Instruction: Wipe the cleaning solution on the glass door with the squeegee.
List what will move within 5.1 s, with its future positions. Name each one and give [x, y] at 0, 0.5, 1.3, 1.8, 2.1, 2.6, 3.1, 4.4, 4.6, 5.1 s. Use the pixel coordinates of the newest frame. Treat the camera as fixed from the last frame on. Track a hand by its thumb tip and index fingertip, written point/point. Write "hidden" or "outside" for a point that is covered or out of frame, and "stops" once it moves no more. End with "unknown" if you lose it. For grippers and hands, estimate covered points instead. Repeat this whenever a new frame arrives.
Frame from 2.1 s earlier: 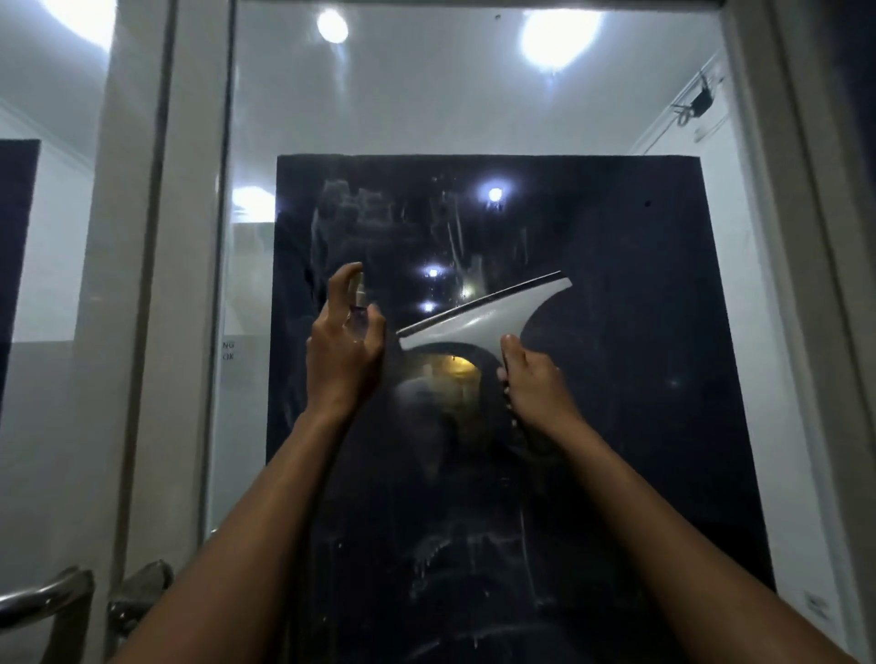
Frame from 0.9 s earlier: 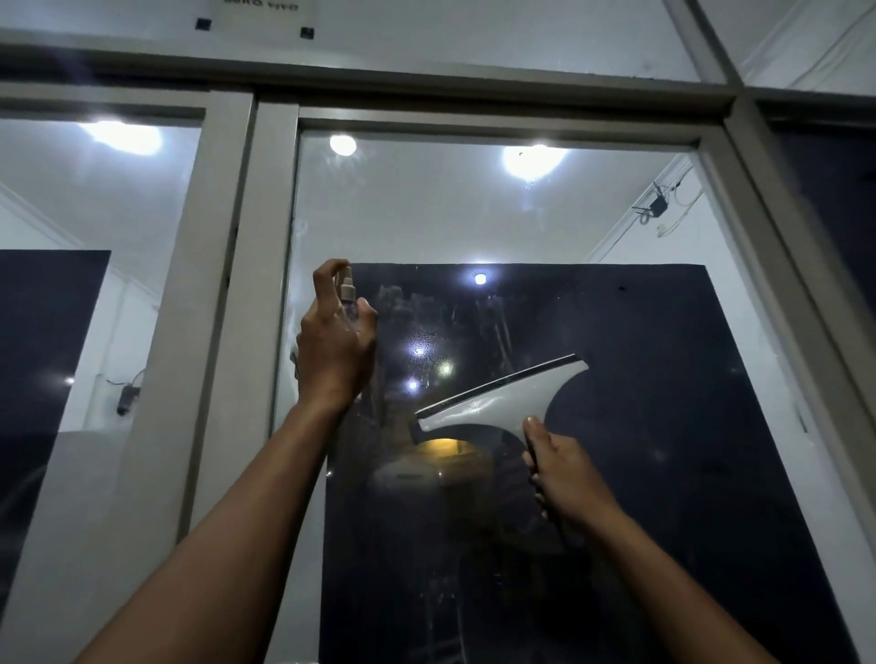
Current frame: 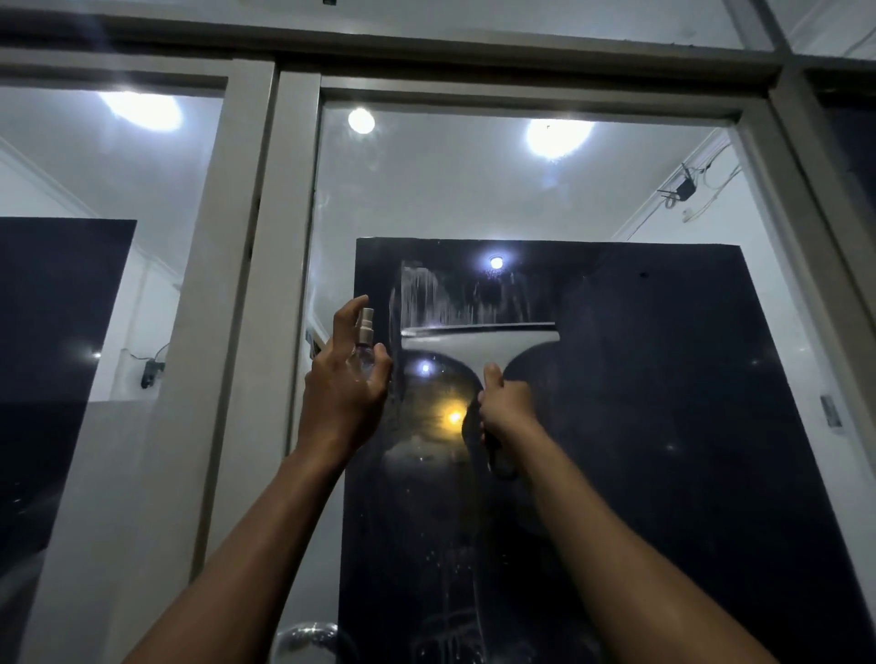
white squeegee: [486, 350] [422, 334] [554, 345] [470, 286] [514, 291] [516, 293] [485, 356] [498, 419] [564, 427] [550, 409]
small clear spray bottle: [363, 359] [363, 374] [378, 385] [373, 356] [374, 333] [377, 330] [371, 377] [368, 398] [377, 404] [389, 386]
left hand: [381, 342]/[363, 292] [383, 358]/[364, 309] [396, 369]/[382, 322] [390, 340]/[377, 299] [387, 317]/[372, 277] [390, 315]/[375, 272] [387, 359]/[372, 315] [388, 379]/[372, 336] [398, 386]/[384, 343] [404, 371]/[395, 333]
right hand: [489, 359]/[478, 393] [432, 333]/[447, 374] [562, 325]/[595, 360] [472, 292]/[465, 320] [514, 301]/[503, 326] [516, 304]/[509, 327] [484, 363]/[480, 393] [503, 402]/[529, 427] [571, 410]/[599, 449] [572, 398]/[602, 456]

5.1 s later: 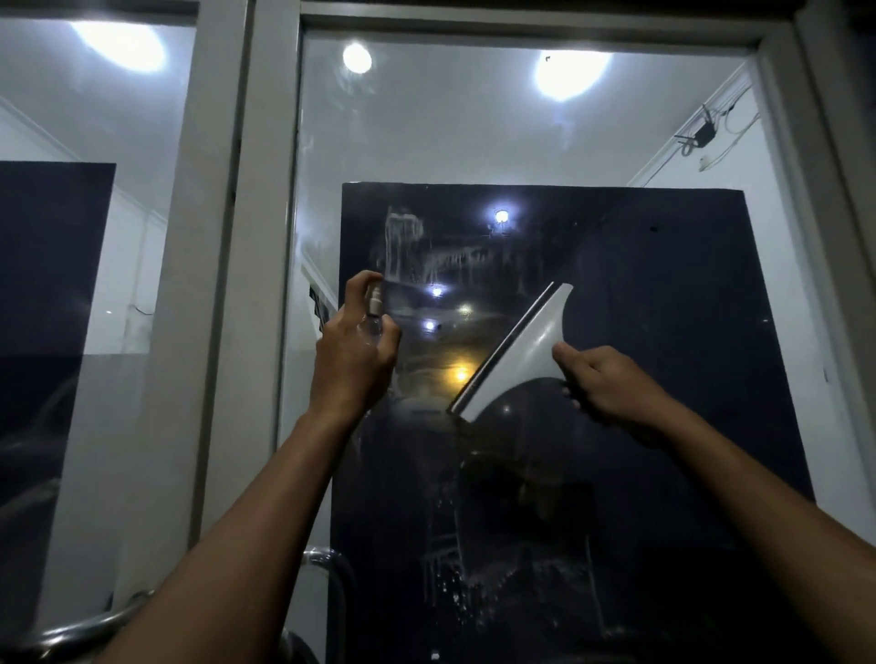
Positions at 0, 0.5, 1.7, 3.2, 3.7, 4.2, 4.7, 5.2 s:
white squeegee: [531, 353] [543, 292] [482, 366] [500, 307] [481, 402] [434, 401] [543, 414] [503, 414]
small clear spray bottle: [372, 330] [361, 327] [346, 346] [373, 371] [364, 396] [376, 393] [375, 432] [356, 487]
left hand: [387, 316]/[377, 277] [375, 308]/[363, 269] [360, 325]/[343, 278] [395, 350]/[379, 305] [386, 374]/[368, 332] [400, 372]/[383, 329] [399, 413]/[386, 400] [378, 467]/[370, 449]
right hand: [553, 343]/[578, 398] [553, 298]/[537, 338] [486, 374]/[476, 409] [507, 308]/[503, 345] [481, 411]/[471, 450] [445, 398]/[463, 433] [552, 405]/[564, 427] [513, 409]/[537, 443]

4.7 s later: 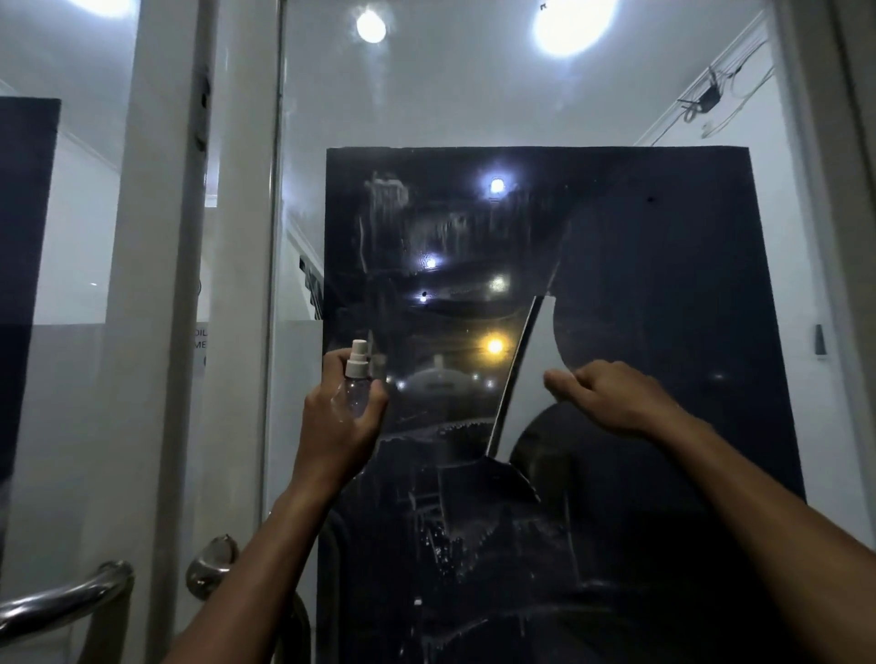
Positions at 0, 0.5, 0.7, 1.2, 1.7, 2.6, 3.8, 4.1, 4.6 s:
white squeegee: [535, 379] [493, 379] [491, 378] [479, 366] [454, 352] [465, 341] [445, 422] [427, 267] [430, 390]
small clear spray bottle: [356, 397] [337, 454] [338, 460] [316, 495] [306, 507] [304, 520] [288, 517] stops
left hand: [382, 377]/[368, 363] [360, 433]/[352, 415] [360, 441]/[355, 424] [337, 457]/[330, 450] [328, 465]/[322, 454] [326, 475]/[324, 453] [308, 474]/[311, 453] [309, 471]/[318, 436] [308, 469]/[309, 432]
right hand: [545, 369]/[556, 393] [504, 374]/[528, 410] [504, 372]/[538, 411] [490, 359]/[533, 396] [467, 346]/[503, 388] [471, 335]/[491, 364] [448, 432]/[439, 486] [430, 282]/[418, 327] [433, 398]/[423, 441]

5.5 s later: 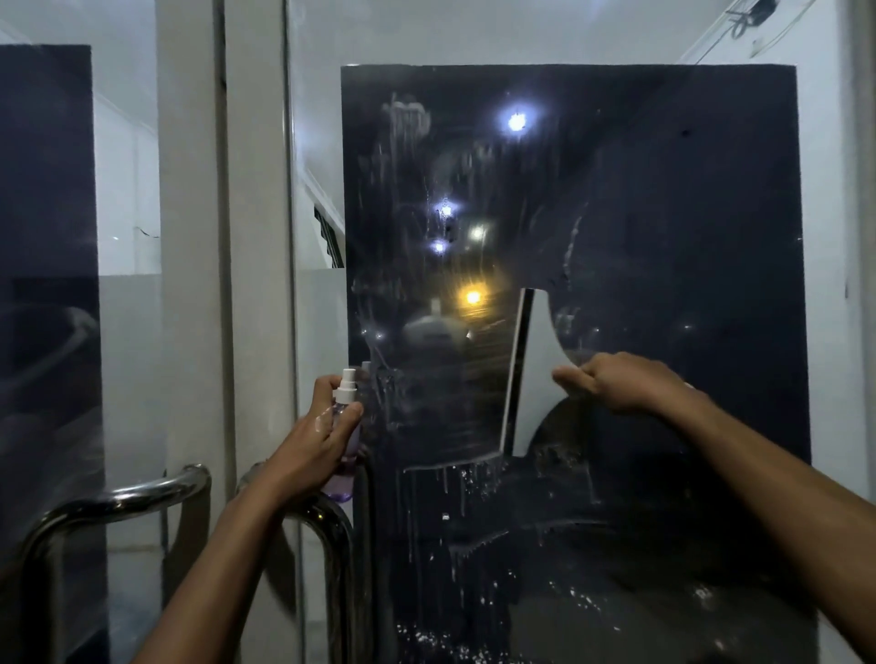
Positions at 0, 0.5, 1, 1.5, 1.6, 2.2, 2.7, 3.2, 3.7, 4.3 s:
white squeegee: [541, 374] [521, 302] [526, 437] [469, 404] [515, 398] [553, 368] [507, 230] [516, 176] [490, 100] [488, 210]
small clear spray bottle: [344, 434] [345, 435] [346, 435] [350, 436] [350, 440] [357, 399] [360, 181] [356, 143] [339, 148] [359, 155]
left hand: [359, 400]/[356, 385] [362, 401]/[359, 380] [363, 403]/[358, 383] [370, 408]/[365, 391] [371, 407]/[367, 392] [377, 360]/[373, 316] [380, 159]/[362, 104] [371, 120]/[359, 68] [349, 122]/[336, 82] [374, 139]/[354, 73]
right hand: [548, 368]/[567, 389] [523, 308]/[519, 356] [531, 450]/[526, 503] [474, 397]/[509, 419] [521, 392]/[549, 411] [569, 361]/[590, 403] [525, 219]/[550, 285] [531, 174]/[547, 227] [490, 106]/[474, 140] [494, 219]/[482, 255]

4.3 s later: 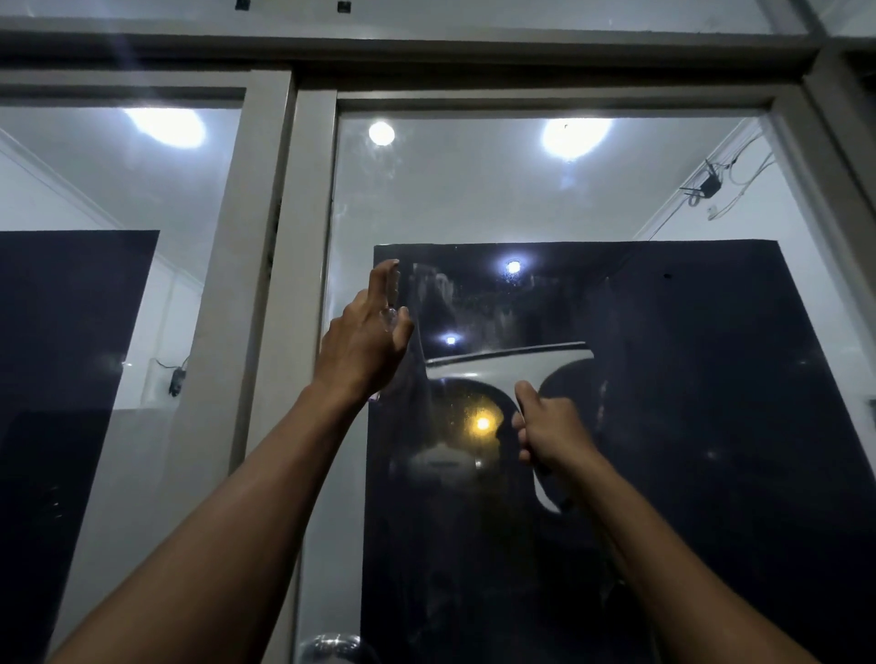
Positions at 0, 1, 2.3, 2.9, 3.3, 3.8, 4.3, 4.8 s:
white squeegee: [516, 372] [520, 351] [498, 381] [482, 346] [535, 475] [459, 486] [576, 456] [471, 475]
small clear spray bottle: [389, 322] [411, 358] [364, 608] [364, 625] [366, 642] [366, 648] [368, 660] [366, 660]
left hand: [404, 307]/[389, 255] [428, 345]/[412, 293] [391, 561]/[374, 546] [393, 581]/[374, 565] [397, 596]/[376, 581] [399, 604]/[374, 581] [404, 616]/[380, 584] [405, 616]/[375, 587]
right hand: [523, 381]/[513, 418] [526, 338]/[549, 365] [514, 381]/[508, 418] [483, 358]/[472, 386] [540, 493]/[540, 546] [470, 476]/[499, 511] [593, 447]/[611, 491] [485, 485]/[501, 540]

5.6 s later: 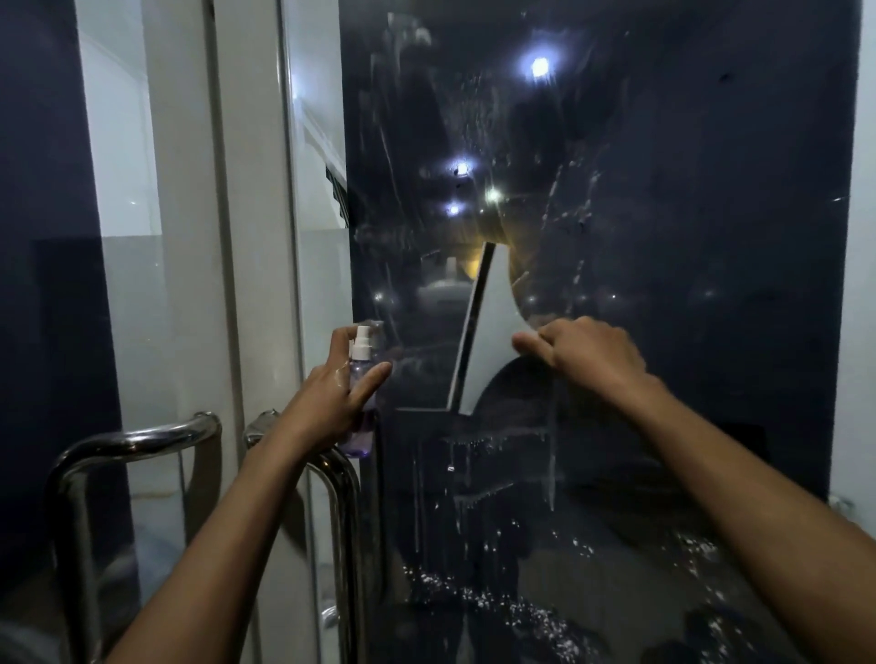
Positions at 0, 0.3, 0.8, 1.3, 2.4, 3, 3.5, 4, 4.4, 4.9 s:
white squeegee: [495, 333] [492, 321] [492, 298] [429, 316] [513, 302] [520, 397] [481, 388] [570, 313] [608, 414] [556, 439]
small clear spray bottle: [360, 392] [358, 392] [354, 392] [352, 392] [359, 393] [357, 391] [363, 392] [441, 386] [483, 422] [491, 444]
left hand: [387, 365]/[367, 331] [386, 363]/[365, 319] [377, 363]/[360, 320] [378, 362]/[361, 320] [389, 363]/[371, 321] [385, 355]/[365, 311] [384, 357]/[366, 314] [462, 359]/[444, 318] [505, 401]/[487, 357] [506, 420]/[496, 378]
right hand: [512, 332]/[533, 355] [509, 320]/[538, 354] [506, 291]/[540, 319] [440, 314]/[473, 335] [530, 304]/[566, 338] [534, 413]/[550, 458] [494, 391]/[527, 415] [587, 316]/[618, 353] [613, 432]/[624, 484] [573, 441]/[610, 473]

